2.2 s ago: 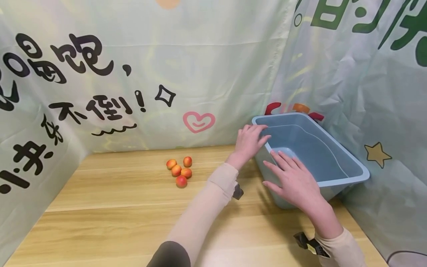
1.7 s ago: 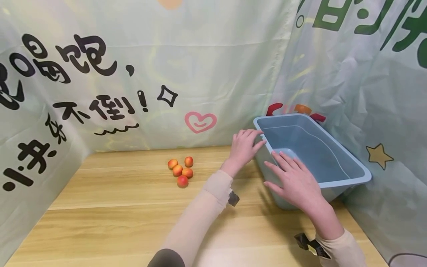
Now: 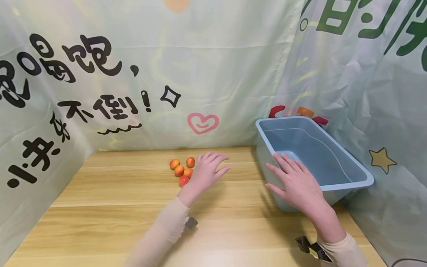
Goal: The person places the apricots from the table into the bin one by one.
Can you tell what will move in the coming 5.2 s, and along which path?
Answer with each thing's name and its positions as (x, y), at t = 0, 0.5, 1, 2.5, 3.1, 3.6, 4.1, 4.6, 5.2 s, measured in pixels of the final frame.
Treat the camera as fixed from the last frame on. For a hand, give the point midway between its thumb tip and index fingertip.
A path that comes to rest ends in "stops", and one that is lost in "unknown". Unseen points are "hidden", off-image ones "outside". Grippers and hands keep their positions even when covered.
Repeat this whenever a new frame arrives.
red apricot: (183, 181) hidden hidden (186, 182) (189, 184) (194, 182) (200, 180) (211, 174) (224, 166)
left hand: (233, 164) (220, 172) (206, 176) (191, 184) (194, 185) (199, 184) (206, 181) (216, 175) (230, 166)

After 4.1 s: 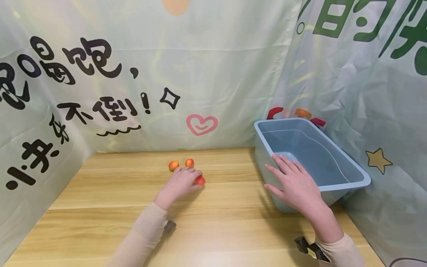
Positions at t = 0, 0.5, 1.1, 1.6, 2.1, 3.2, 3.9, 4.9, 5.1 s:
red apricot: (199, 181) (210, 175) (223, 166) (234, 157) (247, 146) (270, 136) hidden hidden hidden
left hand: (205, 182) (215, 176) (229, 167) (240, 158) (252, 147) (276, 137) (276, 140) (261, 152) (257, 155)

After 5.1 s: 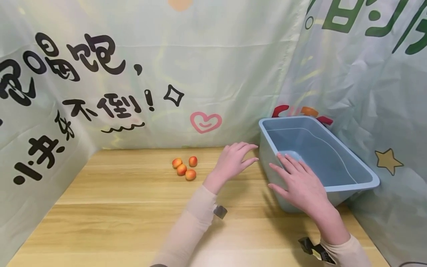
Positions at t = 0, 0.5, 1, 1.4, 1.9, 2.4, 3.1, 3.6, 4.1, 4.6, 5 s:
orange-red apricot: (191, 175) (191, 175) (191, 175) (191, 175) (191, 175) (191, 174) (193, 177) (199, 173) (207, 169) (223, 160) (234, 151)
left hand: (261, 154) (244, 162) (225, 170) (212, 177) (200, 177) (197, 177) (198, 178) (205, 175) (215, 170) (231, 160) (242, 152)

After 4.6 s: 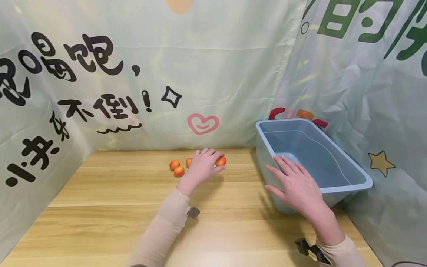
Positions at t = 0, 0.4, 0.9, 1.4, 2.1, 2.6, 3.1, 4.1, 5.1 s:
orange-red apricot: (221, 161) (231, 152) (242, 145) (252, 139) (266, 137) (271, 137) hidden hidden hidden
left hand: (228, 162) (239, 153) (249, 147) (260, 140) (274, 138) (278, 138) (278, 140) (264, 147) (236, 155)

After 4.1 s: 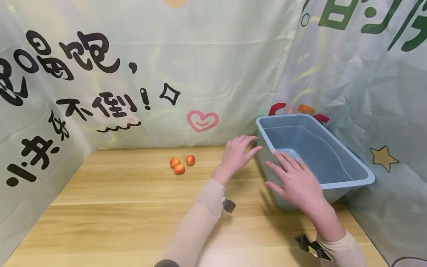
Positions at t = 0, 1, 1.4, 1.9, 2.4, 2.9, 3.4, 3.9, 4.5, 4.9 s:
orange-red apricot: (191, 160) (191, 160) (191, 160) (191, 160) (191, 160) (193, 160) (195, 160) (199, 158) (209, 156) (217, 157)
left hand: (264, 144) (236, 152) (224, 151) (209, 150) (201, 157) (198, 161) (200, 161) (205, 157) (216, 155) (224, 157)

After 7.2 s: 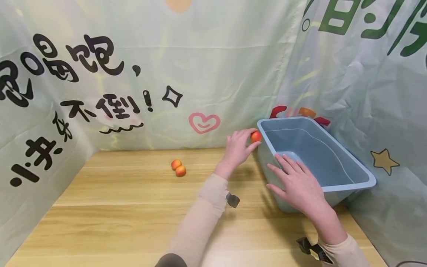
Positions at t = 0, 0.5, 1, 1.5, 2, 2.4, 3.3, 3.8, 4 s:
orange-red apricot: (256, 136) (264, 135) (270, 134) hidden hidden hidden hidden hidden hidden
left hand: (263, 137) (270, 134) (277, 134) (277, 136) (273, 139) (267, 143) (250, 154) (234, 156) (227, 157)

